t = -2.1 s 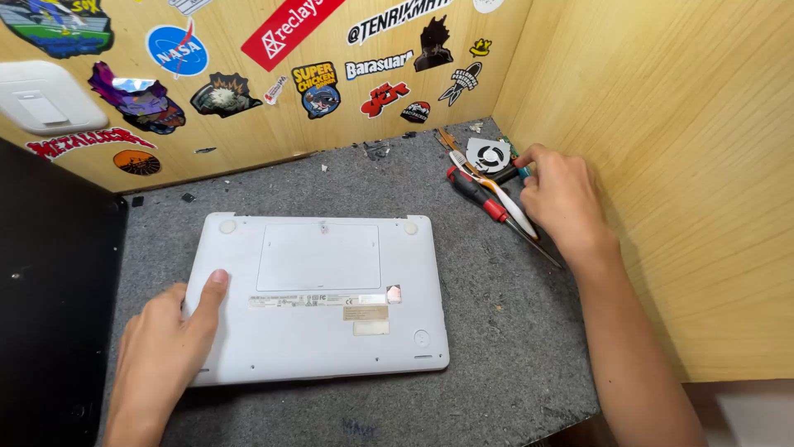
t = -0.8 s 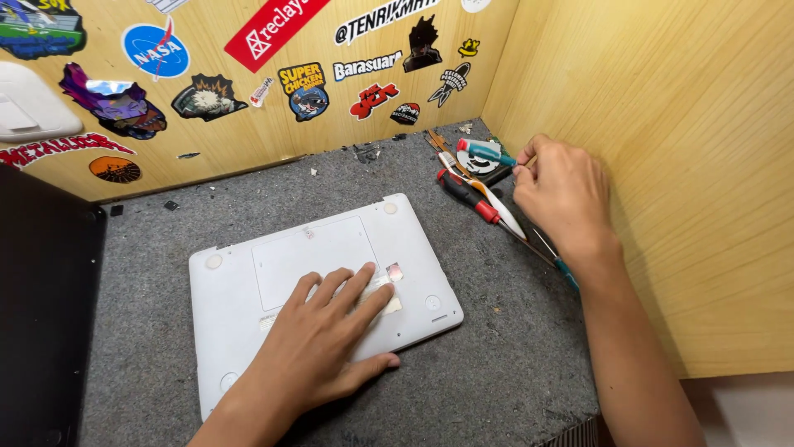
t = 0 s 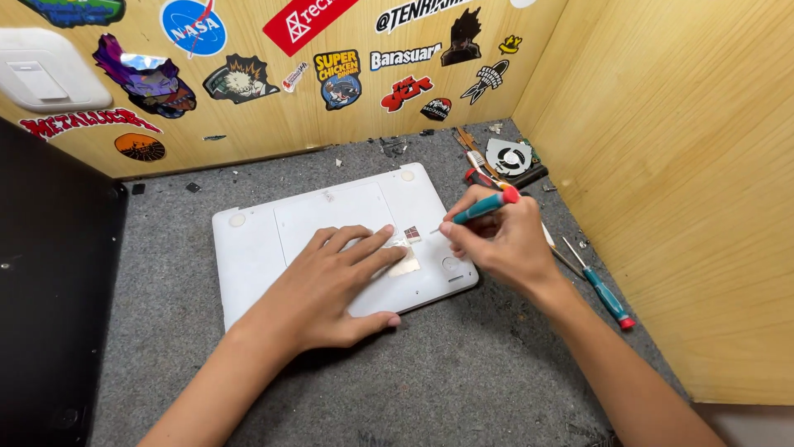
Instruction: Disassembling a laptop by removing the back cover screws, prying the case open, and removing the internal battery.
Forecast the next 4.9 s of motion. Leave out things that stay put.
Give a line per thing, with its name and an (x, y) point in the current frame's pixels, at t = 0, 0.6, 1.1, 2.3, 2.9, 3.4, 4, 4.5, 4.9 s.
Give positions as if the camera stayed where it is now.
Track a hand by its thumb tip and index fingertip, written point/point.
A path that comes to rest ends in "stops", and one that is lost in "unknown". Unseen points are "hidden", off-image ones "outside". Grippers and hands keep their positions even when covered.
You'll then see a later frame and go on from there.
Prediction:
small teal screwdriver with red cap: (476, 210) (438, 349) (433, 374) (447, 312) (487, 317) (513, 267) (517, 289) (510, 301) (494, 312)
left hand: (402, 325)/(404, 256) (369, 294)/(374, 255) (369, 295)/(372, 257) (366, 334)/(381, 267) (372, 331)/(386, 264) (371, 331)/(385, 264) (379, 323)/(384, 259) (381, 322)/(383, 256) (383, 330)/(384, 259)
right hand: (447, 231)/(448, 226) (399, 333)/(415, 341) (396, 342)/(413, 353) (408, 313)/(427, 324) (543, 388)/(422, 307) (589, 250)/(467, 264) (474, 280)/(477, 291) (480, 300)/(493, 313) (476, 306)/(486, 318)

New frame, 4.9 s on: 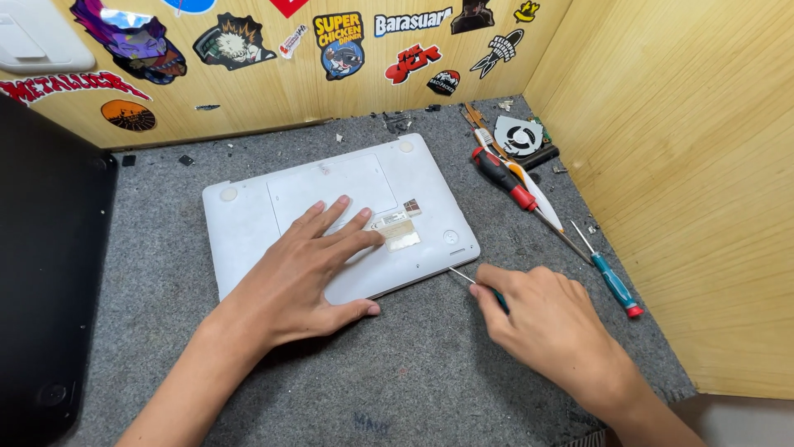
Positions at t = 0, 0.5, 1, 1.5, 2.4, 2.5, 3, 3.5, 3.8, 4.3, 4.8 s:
white laptop: (339, 226) (339, 226) (339, 226) (339, 226) (339, 226) (339, 226) (341, 235) (341, 240) (334, 253) stops
white laptop back cover: (339, 223) (339, 223) (339, 223) (337, 223) (335, 171) (314, 124) (283, 66) (285, 73) (299, 86) (297, 95) (308, 85)
small teal screwdriver with red cap: (496, 296) (498, 280) (499, 265) (482, 257) (512, 249) (514, 247) (475, 194) (466, 210) (465, 214) (457, 197) (464, 182)
left hand: (380, 313)/(382, 239) (379, 306)/(383, 239) (376, 304)/(382, 239) (379, 302)/(381, 241) (320, 194)/(353, 163) (280, 132)/(310, 134) (291, 14)/outside (187, 167)/(145, 143) (228, 165)/(194, 139) (198, 163)/(195, 148) (217, 162)/(167, 133)
right hand: (477, 290)/(487, 301) (490, 255)/(494, 259) (496, 267)/(498, 281) (518, 254)/(530, 278) (502, 256)/(497, 260) (495, 255)/(512, 266) (433, 218)/(432, 186) (450, 228)/(443, 213) (458, 237)/(465, 255) (443, 216)/(438, 198) (434, 208)/(431, 190)

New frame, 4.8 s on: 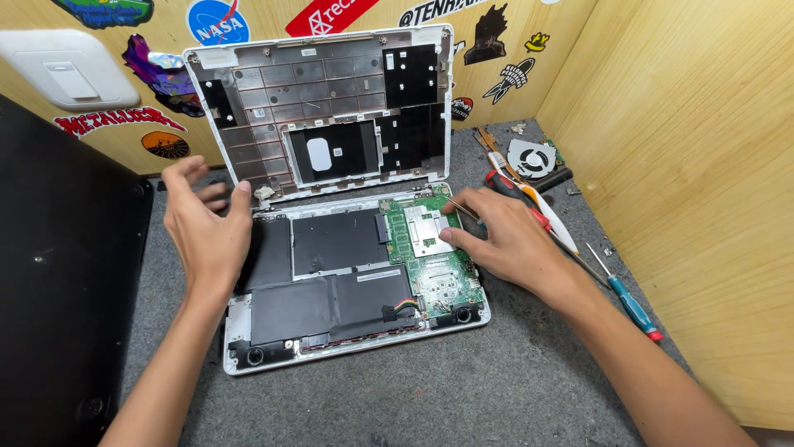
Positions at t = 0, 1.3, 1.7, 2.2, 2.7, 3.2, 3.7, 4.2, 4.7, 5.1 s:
small teal screwdriver with red cap: (476, 220) (541, 177) (552, 188) (566, 202) stops
large red and black screwdriver: (533, 211) (533, 211) (533, 211) (533, 211) (533, 211) (507, 203) (488, 212) (489, 213) (484, 211) (478, 214)
left hand: (244, 188)/(200, 162) (359, 259)/(363, 225) (405, 300)/(394, 298) (414, 315)/(404, 311) (413, 310)/(404, 315) (409, 340)/(412, 301) (386, 340)/(381, 327) (394, 335)/(391, 323) (401, 359)/(384, 353) (381, 362)/(382, 339)
right hand: (448, 232)/(445, 214) (524, 181)/(527, 172) (509, 204)/(512, 175) (509, 206)/(510, 178) (504, 207)/(505, 180) (501, 211)/(502, 185) (485, 213)/(491, 187) (484, 215)/(491, 192) stops

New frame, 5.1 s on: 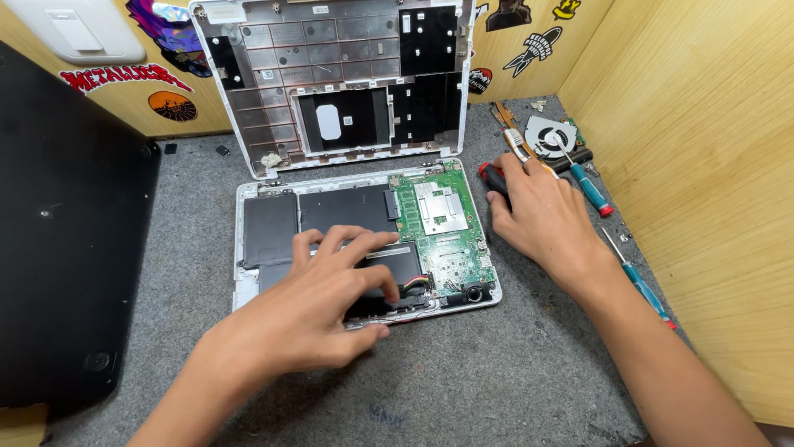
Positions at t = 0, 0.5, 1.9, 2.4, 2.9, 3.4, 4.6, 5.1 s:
large red and black screwdriver: (496, 180) (495, 182) (499, 180) (588, 161) (524, 225) (512, 234) (455, 241) (474, 226)
left hand: (383, 336)/(385, 314) (348, 327)/(346, 327) (323, 360)/(336, 275) (404, 328)/(416, 273) (410, 328)/(418, 282) (409, 325)/(413, 285) (425, 301)/(448, 273) (448, 293)/(459, 263)
right hand: (491, 194)/(503, 169) (489, 196)/(502, 172) (493, 198)/(508, 176) (577, 149)/(572, 159) (526, 192)/(529, 213) (504, 202)/(513, 223) (441, 263)/(447, 207) (456, 254)/(457, 229)

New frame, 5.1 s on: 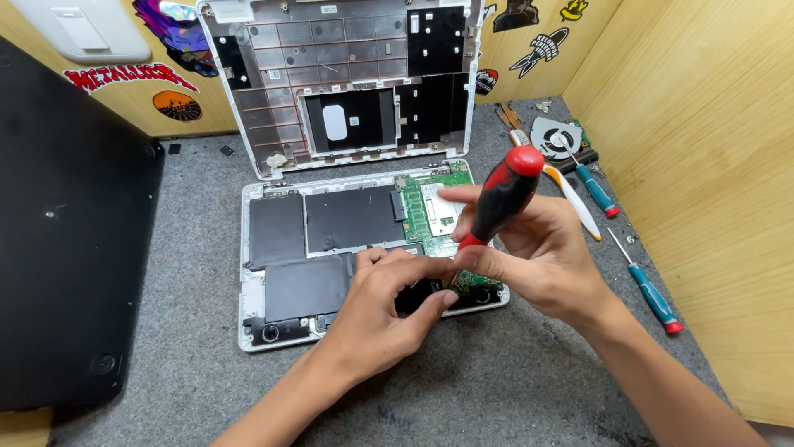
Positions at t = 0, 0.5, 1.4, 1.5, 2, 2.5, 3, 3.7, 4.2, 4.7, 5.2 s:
large red and black screwdriver: (481, 230) (475, 219) (523, 190) (523, 187) (533, 176) (482, 213) (331, 217) (344, 224) (333, 245) (271, 272) (268, 268)
left hand: (453, 297)/(464, 267) (396, 264)/(389, 241) (435, 301)/(446, 268) (443, 299)/(448, 263) (348, 264)/(348, 249) (231, 324)/(209, 300) (190, 329)/(206, 317) (207, 320)/(212, 306) (320, 314)/(333, 296) (320, 306)/(319, 309) (320, 296)/(318, 305)
right hand: (463, 258)/(464, 233) (454, 250)/(446, 217) (502, 191)/(504, 148) (505, 187)/(508, 146) (516, 173)/(524, 143) (466, 209)/(474, 182) (302, 218)/(314, 188) (316, 239)/(324, 204) (305, 273)/(307, 232) (272, 304)/(258, 231) (270, 310)/(241, 212)

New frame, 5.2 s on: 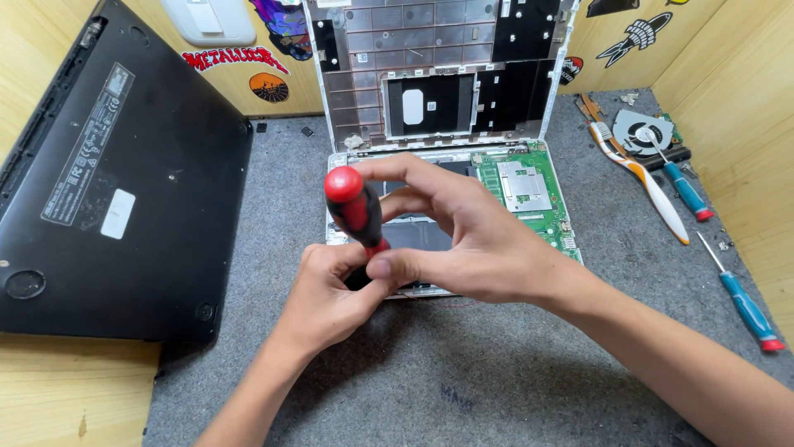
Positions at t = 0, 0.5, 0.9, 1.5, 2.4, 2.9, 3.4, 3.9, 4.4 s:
large red and black screwdriver: (368, 233) (380, 219) (379, 222) (418, 167) (505, 89) (531, 74) (532, 76) stops
left hand: (398, 269)/(395, 278) (411, 268)/(410, 263) (413, 272)/(367, 277) (367, 244)/(385, 229) (273, 262)/(277, 262) (267, 282)/(288, 282) (297, 296)/(292, 286) (296, 294)/(299, 275) (292, 302)/(299, 277)
right hand: (369, 272)/(347, 180) (367, 257)/(360, 233) (375, 255)/(369, 228) (410, 190)/(402, 163) (506, 87)/(502, 66) (537, 62)/(532, 48) (534, 65)/(529, 53) (533, 68)/(528, 60) (533, 71)/(528, 61)

